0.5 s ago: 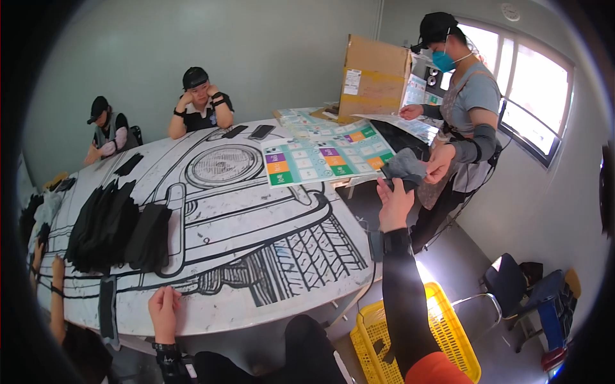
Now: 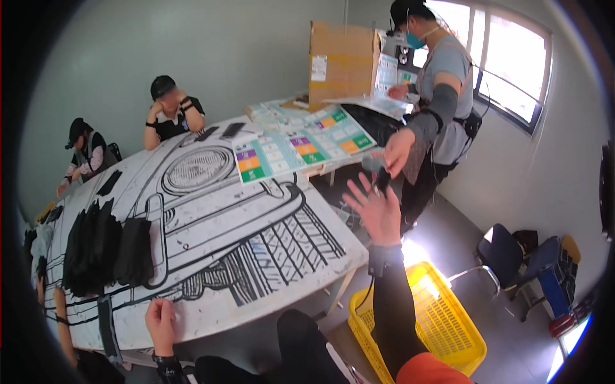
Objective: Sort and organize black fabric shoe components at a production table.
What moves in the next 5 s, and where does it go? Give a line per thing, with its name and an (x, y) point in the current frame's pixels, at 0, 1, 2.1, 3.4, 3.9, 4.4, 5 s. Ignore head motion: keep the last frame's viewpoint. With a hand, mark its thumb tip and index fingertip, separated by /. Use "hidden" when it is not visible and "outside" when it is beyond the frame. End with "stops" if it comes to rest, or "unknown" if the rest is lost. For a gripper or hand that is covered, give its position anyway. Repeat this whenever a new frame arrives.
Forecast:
gray and black fabric piece: (377, 171) (380, 195) (395, 191) (266, 336) (229, 354) (227, 359) (226, 368)
left hand: (166, 301)/(170, 306) (167, 300)/(171, 304) (160, 296)/(164, 303) (211, 334)/(205, 310) (235, 345)/(238, 333) (239, 349)/(242, 336) (237, 340)/(245, 347)
right hand: (386, 187)/(378, 183) (353, 226)/(356, 223) (311, 257)/(316, 250) (289, 328)/(295, 318) (265, 336)/(256, 297) (255, 339)/(250, 327) (260, 358)/(255, 355)

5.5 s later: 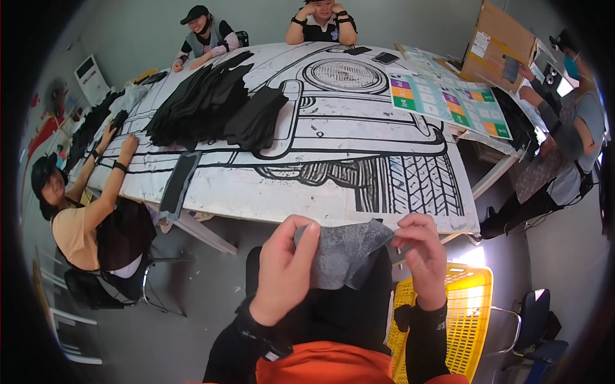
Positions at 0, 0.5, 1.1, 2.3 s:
gray and black fabric piece: (346, 253) (350, 254) (344, 264) (302, 275)
left hand: (318, 228)/(320, 234) (329, 245)/(325, 242) (334, 249)/(329, 244) (262, 245)/(266, 242)
right hand: (398, 254)/(399, 245) (353, 263)/(373, 260) (366, 271)/(375, 240) (335, 265)/(348, 263)

